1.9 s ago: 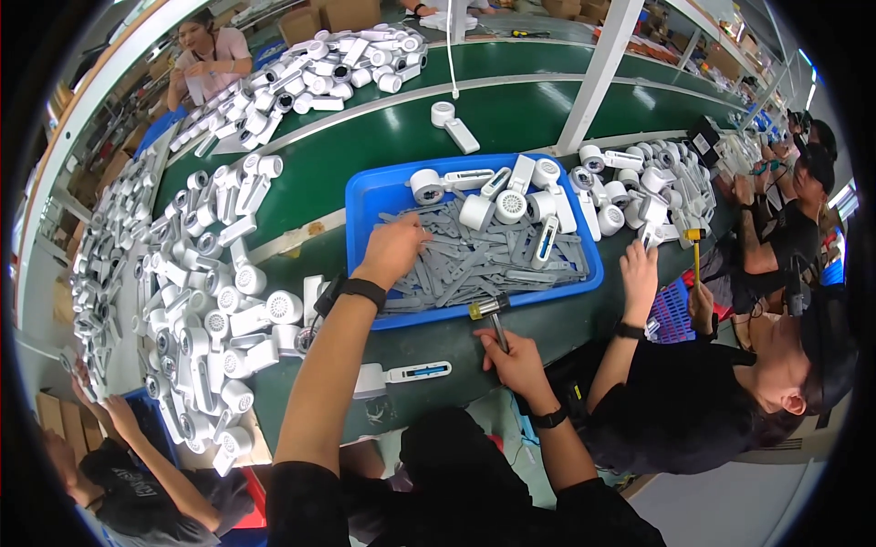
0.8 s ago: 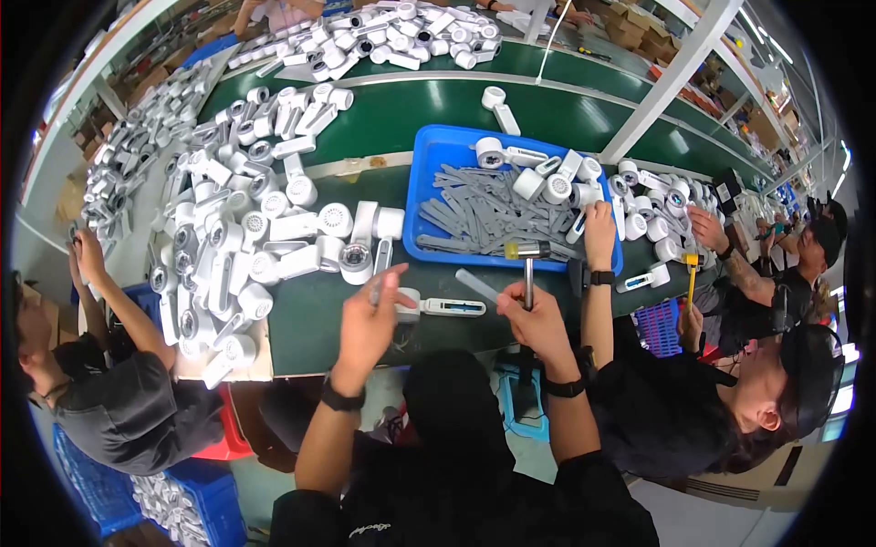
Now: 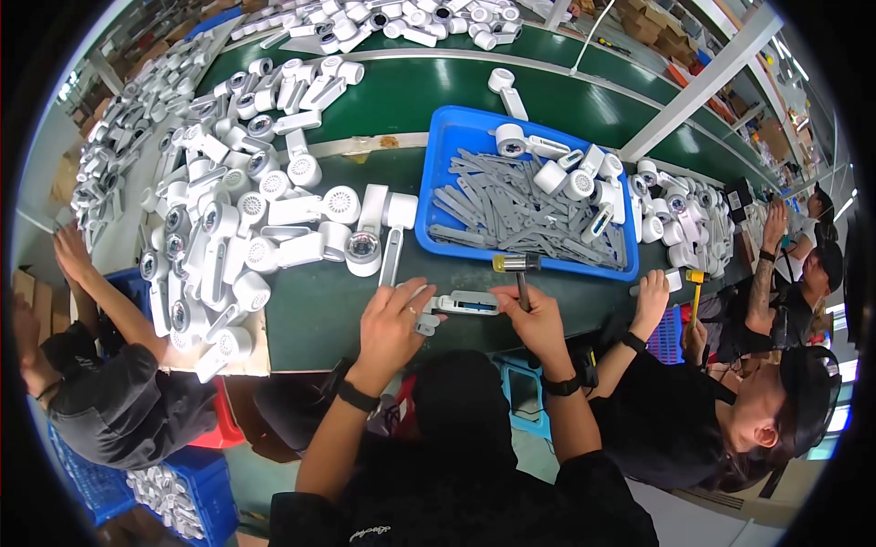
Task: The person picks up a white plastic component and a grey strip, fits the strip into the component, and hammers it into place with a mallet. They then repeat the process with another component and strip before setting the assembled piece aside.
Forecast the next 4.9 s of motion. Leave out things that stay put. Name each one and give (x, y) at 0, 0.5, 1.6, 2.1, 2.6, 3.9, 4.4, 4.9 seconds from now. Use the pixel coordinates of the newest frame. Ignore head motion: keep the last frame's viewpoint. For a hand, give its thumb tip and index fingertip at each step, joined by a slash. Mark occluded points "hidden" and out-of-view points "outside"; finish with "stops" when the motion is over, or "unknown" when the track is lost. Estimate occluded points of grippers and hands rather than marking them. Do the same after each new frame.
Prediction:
mallet with yellow and black head: (523, 290) (518, 310) (552, 304) (524, 294) (497, 298) (507, 296) (526, 298) (513, 330)
white handheld fan body: (449, 304) (438, 306) (466, 309) (438, 301) (444, 305) (461, 308) stops
grey plastic strip: (474, 297) (472, 303) (486, 314) (470, 302) (462, 307) (471, 311) (480, 312) (479, 309)
grey plastic strip: (427, 323) (433, 324) (438, 323) (355, 310) (431, 322) (438, 333) (450, 338) (447, 334)
left hand: (436, 319)/(431, 291) (428, 284)/(486, 272) (464, 321)/(458, 313) (379, 305)/(365, 265) (443, 316)/(442, 292) (442, 317)/(453, 298) (448, 320)/(471, 308) (444, 320)/(473, 307)
right hand: (499, 298)/(494, 291) (490, 319)/(489, 301) (520, 307)/(517, 289) (499, 305)/(492, 296) (486, 309)/(479, 300) (489, 304)/(479, 307) (516, 311)/(506, 304) (515, 341)/(515, 341)

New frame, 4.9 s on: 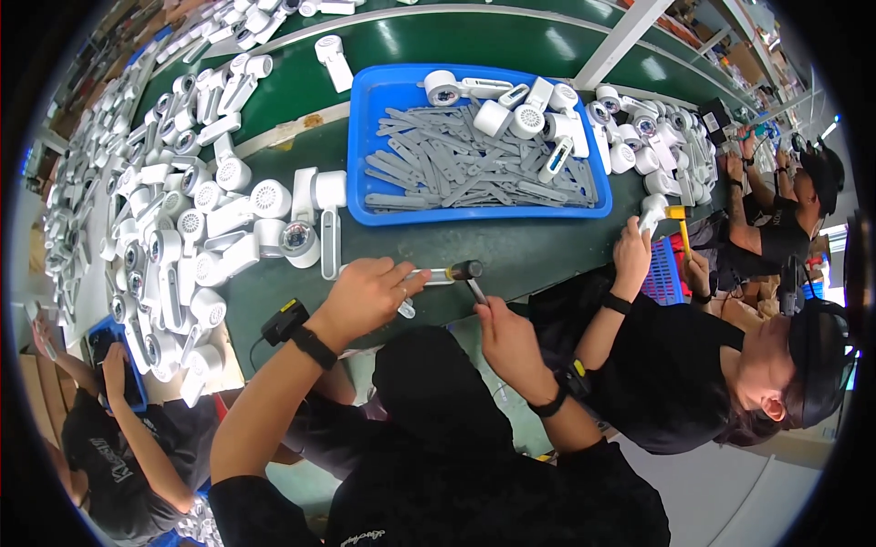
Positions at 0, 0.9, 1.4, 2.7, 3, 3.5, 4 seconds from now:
mallet with yellow and black head: (478, 293) (516, 275) (452, 282) (499, 265) (459, 251) (464, 250) (456, 243)
white handheld fan body: (423, 276) (396, 262) (415, 258) (435, 276) (395, 257) (380, 263) (392, 260)
grey plastic strip: (435, 276) (412, 270) (399, 266) hidden hidden hidden hidden
grey plastic strip: hidden hidden hidden hidden (356, 321) (425, 263) (416, 260)
grey plastic strip: (405, 309) (388, 320) (377, 301) (373, 313) (339, 331) (375, 285) (380, 281)
left hand: (400, 294)/(427, 275) (379, 314)/(386, 306) (384, 292)/(381, 270) (408, 315)/(407, 303) (350, 310)/(365, 271) (391, 271)/(399, 233) (391, 277)/(383, 245)
right hand: (481, 304)/(483, 303) (513, 294)/(498, 282) (459, 305)/(450, 271) (471, 296)/(487, 289) (444, 269)/(450, 246) (445, 283)/(447, 275) (444, 262)/(440, 254)

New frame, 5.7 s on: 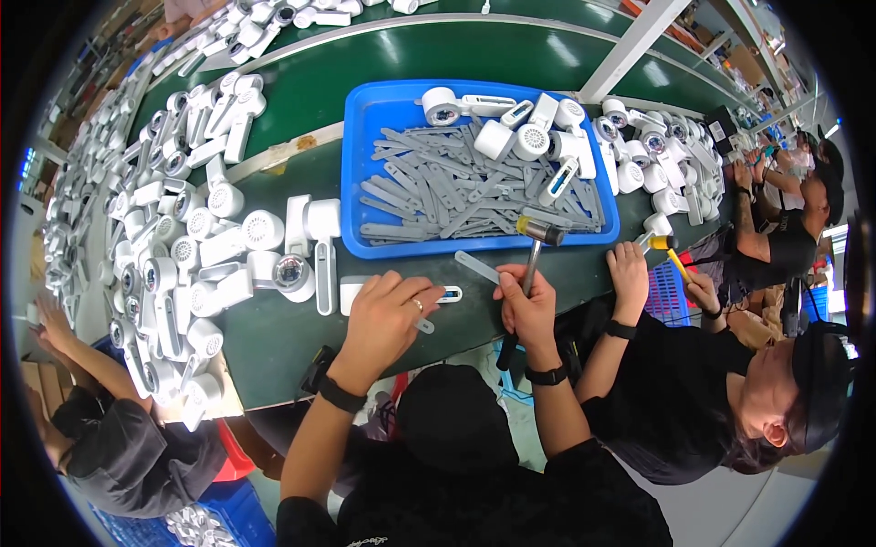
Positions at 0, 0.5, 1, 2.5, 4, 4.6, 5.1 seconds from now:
mallet with yellow and black head: (531, 267) (531, 265) hidden (462, 269) (420, 285) (425, 273) (447, 263)
grey plastic strip: (478, 267) (476, 270) hidden (425, 289) (409, 295) (412, 290) (414, 298)
grey plastic strip: (424, 325) (423, 340) (425, 341) (378, 323) (372, 328) (372, 322) (376, 334)
left hand: (434, 309)/(440, 290) (414, 318)/(436, 293) (411, 319)/(435, 294) (392, 306)/(386, 281) (382, 309)/(386, 288) (387, 304)/(390, 286) (388, 310)/(394, 291)

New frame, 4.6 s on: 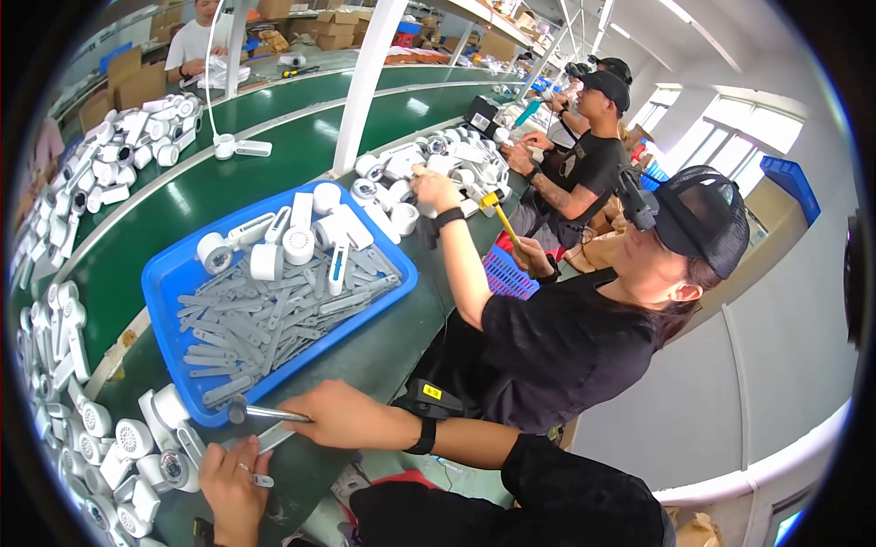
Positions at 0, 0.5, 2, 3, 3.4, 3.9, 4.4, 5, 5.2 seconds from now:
mallet with yellow and black head: (274, 414) (287, 395) (305, 382) (353, 410) (329, 371) (328, 369) (326, 373) (340, 361) (348, 350)
white handheld fan body: (264, 440) (269, 447) (279, 429) (280, 434) (267, 460) (269, 453) (265, 458) (279, 428) (284, 410)
grey plastic strip: (274, 435) (280, 440) (290, 423) (293, 426) (311, 468) (273, 472) (265, 483) (270, 443) (270, 423)
grey plastic strip: (261, 480) (271, 488) (287, 466) (288, 469) (303, 485) (288, 514) (282, 504) (275, 493) (275, 469)
left hand: (263, 458)/(254, 442) (267, 463)/(258, 444) (282, 447)/(286, 425) (282, 447)/(286, 429) (287, 480)/(298, 462) (282, 505)/(292, 498) (279, 497)/(253, 477) (266, 479)/(259, 450) (264, 458)/(255, 433)
right hand: (291, 426)/(280, 411) (291, 418)/(301, 428) (302, 407)/(296, 409) (369, 423)/(347, 427) (341, 382)/(323, 382) (338, 381)/(319, 380) (337, 384)/(318, 378) (350, 378)/(334, 375) (357, 364)/(339, 370)

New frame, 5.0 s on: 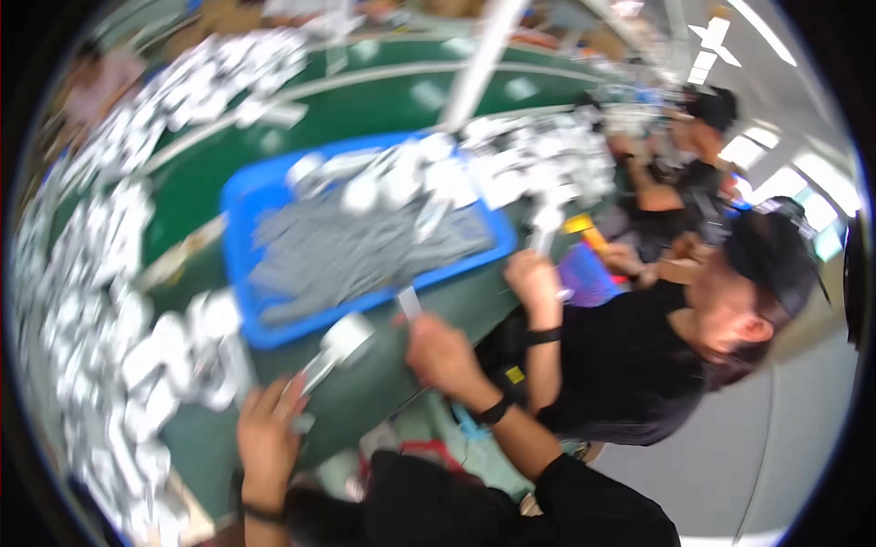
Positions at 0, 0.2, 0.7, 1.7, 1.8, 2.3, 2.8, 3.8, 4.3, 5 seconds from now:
mallet with yellow and black head: (411, 306) (422, 297) (371, 359) (371, 365) (375, 364) (348, 378) (350, 370) (392, 303) (421, 308) (390, 319)
white handheld fan body: (328, 358) (340, 341) (336, 349) (337, 348) (335, 349) (334, 355) (340, 348) (49, 315) hidden hidden
grey plastic strip: (315, 372) (322, 352) (322, 359) (321, 360) (320, 360) (307, 371) (313, 365) (45, 335) hidden hidden
grey plastic strip: (302, 423) (311, 398) (314, 405) (312, 410) (309, 407) (298, 394) (303, 390) hidden hidden hidden
left hand: (298, 407)/(301, 376) (302, 385)/(302, 358) (307, 387)/(312, 360) (311, 387)/(313, 359) (311, 386)/(305, 353) (315, 384)/(256, 334) (317, 380)/(275, 339) (46, 344)/(43, 358) (42, 371)/(44, 382) (30, 308)/(36, 306)
right hand: (417, 325)/(399, 320) (429, 312)/(407, 316) (384, 370)/(368, 381) (383, 376)/(368, 375) (385, 381)/(368, 380) (366, 394)/(357, 395) (366, 383)/(358, 393) (402, 315)/(388, 331) (424, 323)/(410, 337) (399, 329)/(383, 342)

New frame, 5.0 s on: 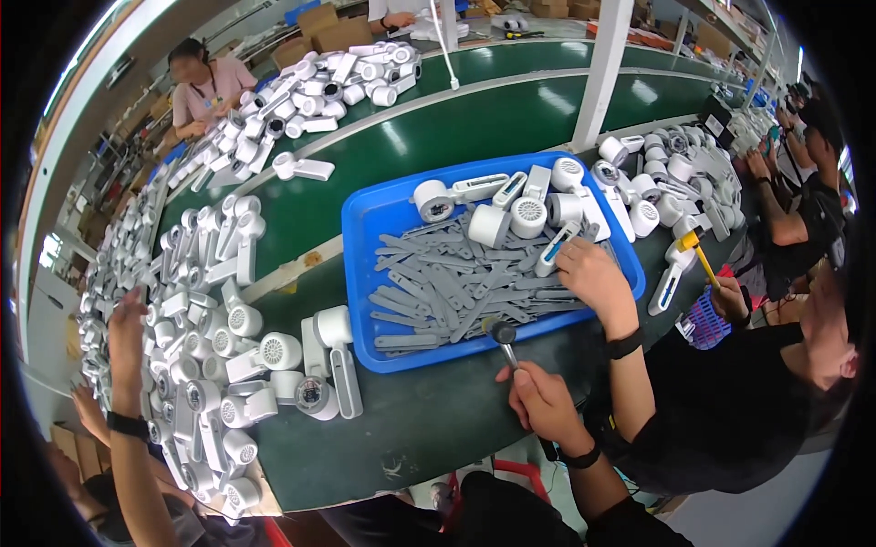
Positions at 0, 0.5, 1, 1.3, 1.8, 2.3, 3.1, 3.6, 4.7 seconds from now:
mallet with yellow and black head: (512, 358) (503, 361) (522, 347) (522, 334) (531, 330) (536, 325) (535, 375) (529, 354) (460, 387)
white handheld fan body: (457, 193) (455, 191) (400, 207) (387, 412) (410, 416) (377, 426) (371, 432) (396, 412) (400, 418)
grey plastic strip: hidden hidden hidden (330, 440) (371, 436) (311, 434) (463, 384) (471, 368) (428, 412)
left hand: (136, 297)/(144, 295) (430, 211)/(410, 178) (359, 254)/(342, 203) (350, 442)/(334, 394) (379, 446)/(362, 406) (344, 444)/(333, 399) (377, 447)/(340, 406) (395, 432)/(378, 396) (403, 430)/(390, 417)
right hand: (518, 372)/(501, 379) (512, 374)/(496, 377) (530, 364)/(511, 374) (530, 351)/(511, 364) (539, 344)/(520, 357) (532, 347)/(522, 356) (488, 397)/(485, 387) (492, 381)/(489, 366) (452, 413)/(439, 404)

